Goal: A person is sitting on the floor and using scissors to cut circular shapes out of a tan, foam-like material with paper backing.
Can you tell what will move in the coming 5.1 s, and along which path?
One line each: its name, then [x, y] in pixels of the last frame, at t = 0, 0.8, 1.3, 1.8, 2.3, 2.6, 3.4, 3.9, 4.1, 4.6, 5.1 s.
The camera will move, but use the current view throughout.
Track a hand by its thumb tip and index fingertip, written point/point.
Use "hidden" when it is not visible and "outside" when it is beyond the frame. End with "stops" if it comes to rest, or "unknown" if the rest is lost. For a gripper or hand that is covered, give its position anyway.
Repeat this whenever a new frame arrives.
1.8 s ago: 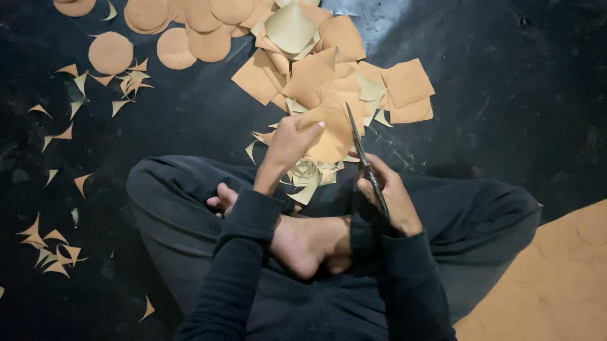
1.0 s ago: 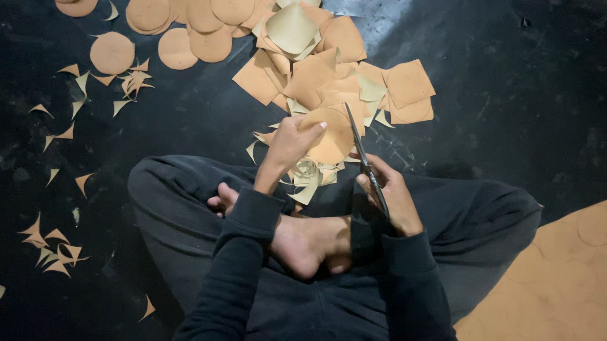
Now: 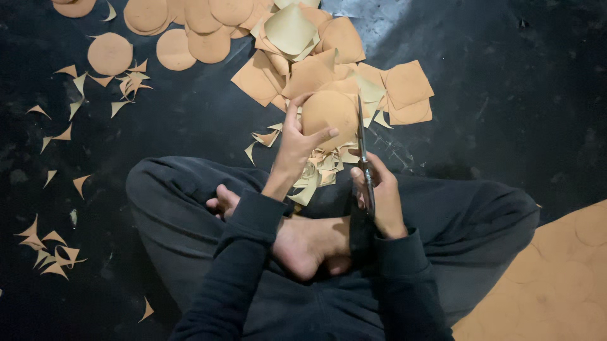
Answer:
large black metal scissors: [364, 161] [359, 163] [362, 165] [359, 166] [357, 167] [355, 169] [353, 173] [355, 168] [374, 157] [373, 154] [386, 150]
tan foam piece with traced circle: [330, 119] [322, 121] [323, 122] [318, 127] [315, 131] [312, 135] [309, 140] [309, 142] [313, 150] hidden hidden
left hand: [338, 131]/[311, 93] [331, 121]/[316, 99] [330, 123]/[316, 97] [323, 128]/[317, 103] [320, 131]/[315, 106] [318, 138]/[317, 111] [315, 144]/[315, 117] [316, 146]/[315, 121] [315, 150]/[317, 135] [275, 112]/[276, 101] [313, 167]/[315, 160]
right hand: [353, 170]/[351, 152] [348, 175]/[345, 157] [351, 176]/[349, 156] [350, 177]/[349, 156] [348, 179]/[345, 159] [343, 180]/[343, 158] [347, 185]/[343, 166] [349, 181]/[347, 161] [364, 163]/[361, 151] [364, 157]/[358, 149] [375, 157]/[372, 146]

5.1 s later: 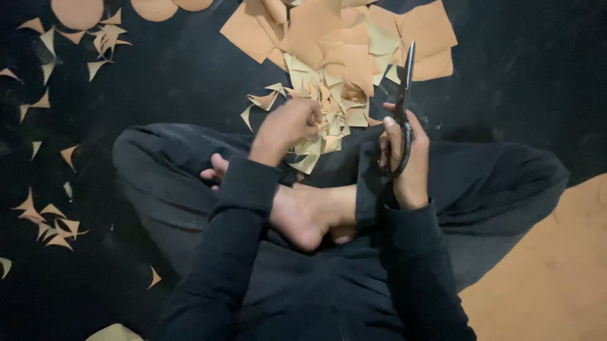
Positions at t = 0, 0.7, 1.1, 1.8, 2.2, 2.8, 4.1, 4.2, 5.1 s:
large black metal scissors: [400, 111] [396, 120] [387, 126] [388, 133] [404, 133] [389, 127] [365, 129] [363, 130] [374, 130]
tan foam piece with traced circle: hidden hidden hidden [268, 63] [357, 122] [330, 107] [324, 84] [324, 88] [331, 91]
heap of foam and paper trimmings: [323, 123] [323, 123] [330, 110] [367, 212] [367, 212] [367, 212] hidden hidden hidden
left hand: [316, 131]/[319, 123] [283, 74]/[285, 51] [341, 148]/[334, 123] [245, 67]/[243, 61] [327, 114]/[339, 103] [319, 109]/[333, 93] [334, 101]/[317, 60] [335, 102]/[317, 57] [343, 111]/[321, 66]
right hand: [387, 119]/[384, 106] [380, 122]/[376, 113] [370, 130]/[373, 116] [371, 141]/[377, 124] [377, 142]/[390, 120] [374, 132]/[390, 111] [358, 146]/[348, 123] [357, 147]/[346, 124] [369, 141]/[354, 124]

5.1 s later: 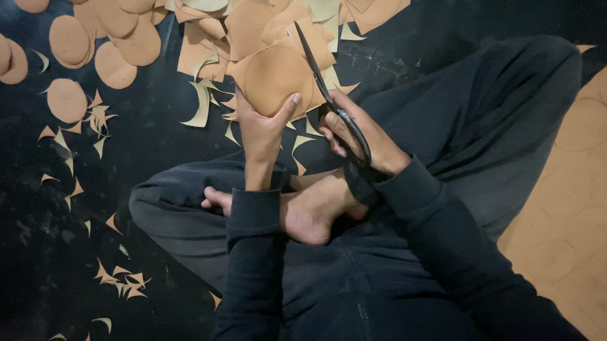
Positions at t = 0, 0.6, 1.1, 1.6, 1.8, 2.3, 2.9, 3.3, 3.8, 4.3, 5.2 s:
large black metal scissors: [328, 100] [325, 102] [324, 104] [322, 109] [321, 110] [318, 115] [317, 118] [319, 118] stops
tan foam piece with traced circle: [277, 81] [271, 81] [266, 83] [257, 84] [254, 84] [242, 92] [242, 98] [246, 99] [243, 107] [243, 110] [263, 114]
left hand: [297, 95]/[256, 63] [287, 94]/[247, 62] [277, 91]/[241, 63] [259, 86]/[238, 72] [253, 85]/[232, 68] [233, 84]/[213, 67] [238, 89]/[224, 75] [243, 92]/[227, 76] [241, 98]/[232, 83] [241, 100]/[233, 82] [267, 107]/[254, 85]
right hand: [326, 114]/[309, 103] [320, 116]/[310, 106] [315, 120]/[312, 112] [314, 126]/[309, 117] [312, 127]/[306, 117] [310, 135]/[304, 120] [311, 137]/[299, 122] [311, 139]/[304, 123] [314, 145]/[306, 123] [313, 150]/[306, 129] [312, 143]/[297, 123]

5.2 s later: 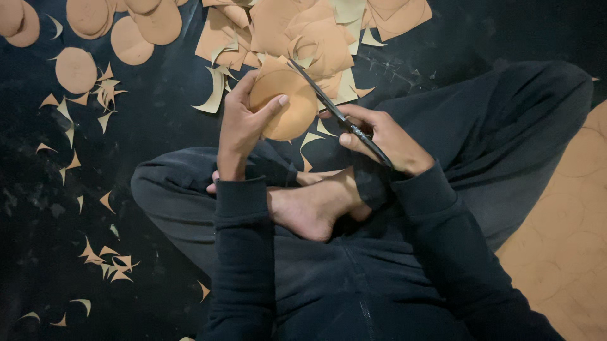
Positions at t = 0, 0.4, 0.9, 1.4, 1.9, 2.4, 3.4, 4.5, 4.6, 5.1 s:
tan foam piece with traced circle: hidden hidden hidden hidden [271, 82] [275, 87] [276, 90] [268, 96] [269, 96] [281, 101]
left hand: [288, 98]/[278, 75] [282, 94]/[276, 73] [266, 90]/[261, 70] [267, 90]/[266, 73] [259, 82]/[255, 62] [285, 81]/[262, 55] [288, 82]/[267, 63] [259, 73]/[258, 68] [260, 74]/[258, 68] [278, 80]/[274, 77]
right hand: [333, 136]/[318, 116] [335, 136]/[324, 120] [333, 144]/[328, 126] [334, 145]/[319, 125] [332, 139]/[329, 113] [329, 132]/[324, 115] [332, 133]/[321, 112] [332, 139]/[322, 118] [331, 141]/[319, 117] [334, 136]/[327, 115]

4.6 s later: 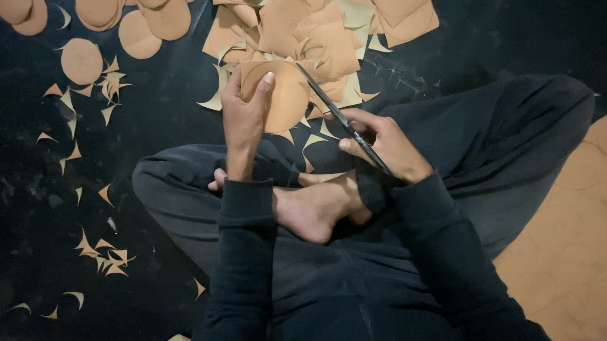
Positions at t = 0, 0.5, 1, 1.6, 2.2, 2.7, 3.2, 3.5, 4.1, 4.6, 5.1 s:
large black metal scissors: [345, 121] [347, 121] [347, 123] [345, 123] [345, 126] [360, 104] [394, 95] [385, 93] [330, 95] [334, 96] [337, 95]
tan foam piece with traced circle: [276, 97] [287, 102] [283, 104] [288, 116] [291, 116] [305, 130] hidden hidden hidden hidden hidden
tan foam piece with traced circle: hidden hidden hidden hidden hidden hidden [338, 99] [332, 100] [284, 75] [287, 73] [289, 72]
left hand: [268, 74]/[266, 68] [286, 81]/[281, 77] [277, 81]/[279, 76] [289, 93]/[290, 87] [294, 94]/[295, 85] [303, 119]/[301, 96] [319, 92]/[324, 76] [337, 99]/[330, 85] [280, 70]/[274, 61] [285, 69]/[281, 62] [286, 67]/[279, 61]
right hand: [336, 143]/[325, 119] [339, 138]/[333, 118] [337, 145]/[332, 123] [331, 144]/[321, 113] [335, 146]/[323, 124] [344, 124]/[346, 97] [361, 102]/[379, 77] [356, 101]/[375, 74] [328, 113]/[316, 99] [325, 106]/[319, 98] [327, 104]/[322, 101]

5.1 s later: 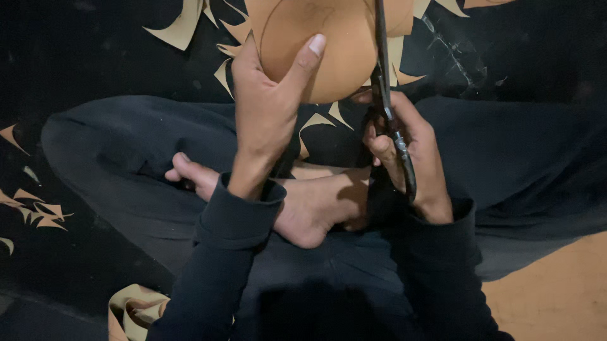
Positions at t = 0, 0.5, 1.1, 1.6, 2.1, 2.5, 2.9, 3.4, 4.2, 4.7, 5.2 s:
large black metal scissors: [387, 114] [394, 117] [374, 126] [378, 126] [378, 126] [376, 128] [376, 138] [380, 138] [381, 142] [381, 143] [407, 124]
tan foam piece with traced circle: [318, 47] [325, 53] [295, 56] [303, 59] [303, 58] [288, 61] [288, 78] [291, 84] [295, 94] [306, 105] [316, 116]
left hand: [315, 41]/[304, 19] [323, 50]/[312, 29] [290, 31]/[280, 11] [300, 38]/[287, 14] [296, 35]/[280, 11] [282, 32]/[277, 16] [291, 48]/[292, 28] [291, 56]/[295, 38] [298, 66]/[304, 54] [317, 82]/[319, 67] [323, 100]/[322, 74]
right hand: [374, 140]/[356, 102] [378, 144]/[361, 100] [356, 155]/[350, 109] [360, 153]/[348, 109] [357, 150]/[351, 109] [350, 153]/[352, 112] [356, 166]/[348, 120] [356, 164]/[355, 128] [361, 179]/[358, 134] [368, 183]/[355, 134] [381, 144]/[379, 102]

